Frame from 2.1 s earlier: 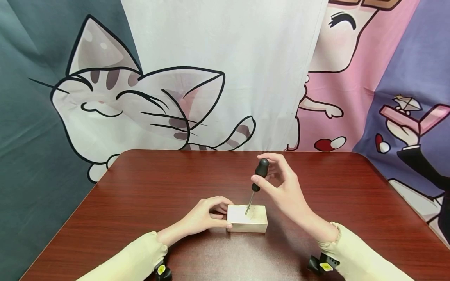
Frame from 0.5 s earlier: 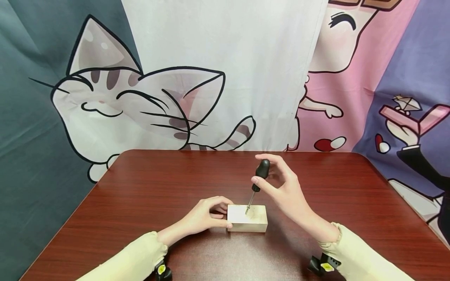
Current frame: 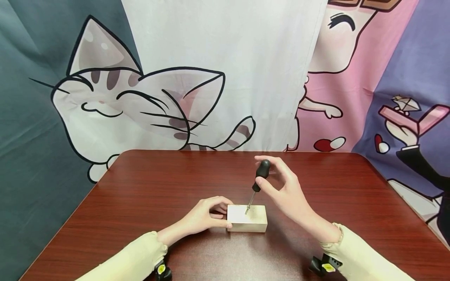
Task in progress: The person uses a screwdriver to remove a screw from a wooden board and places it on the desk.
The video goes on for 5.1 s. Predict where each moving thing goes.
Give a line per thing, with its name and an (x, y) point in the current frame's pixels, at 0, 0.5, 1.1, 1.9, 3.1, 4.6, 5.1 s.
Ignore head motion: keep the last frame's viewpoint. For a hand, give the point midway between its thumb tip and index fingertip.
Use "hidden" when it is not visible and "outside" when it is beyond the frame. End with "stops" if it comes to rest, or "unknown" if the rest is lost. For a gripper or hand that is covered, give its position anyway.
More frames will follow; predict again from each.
black-handled screwdriver: (257, 184) (256, 182) (259, 180) (261, 179) (276, 185) (300, 203) (300, 212)
right hand: (256, 169) (258, 166) (259, 165) (265, 165) (288, 190) (308, 208) (307, 220)

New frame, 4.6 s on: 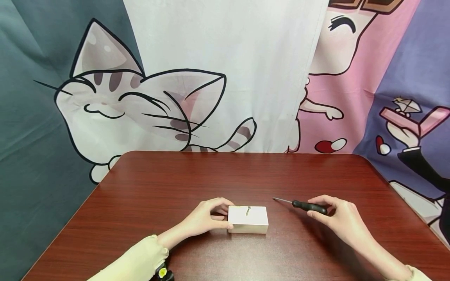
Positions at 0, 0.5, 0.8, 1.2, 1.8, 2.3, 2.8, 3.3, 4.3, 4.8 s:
black-handled screwdriver: (301, 205) (301, 213) (302, 216) stops
small metal screw: (248, 211) (248, 211) (248, 211) (248, 211) (248, 211) (249, 211) (248, 211) (248, 210) (247, 207) (234, 199)
left hand: (234, 218) (235, 218) (234, 218) (235, 209) (249, 215) (250, 214) (249, 213) (249, 213) (247, 210) (235, 203)
right hand: (309, 210) (308, 221) (309, 225) (310, 228) stops

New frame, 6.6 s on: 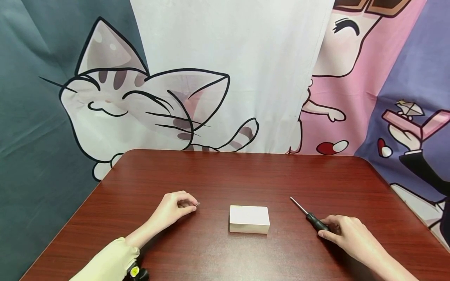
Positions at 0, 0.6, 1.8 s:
small metal screw: (198, 205) (190, 207) (184, 210)
left hand: (195, 208) (188, 210) (183, 213)

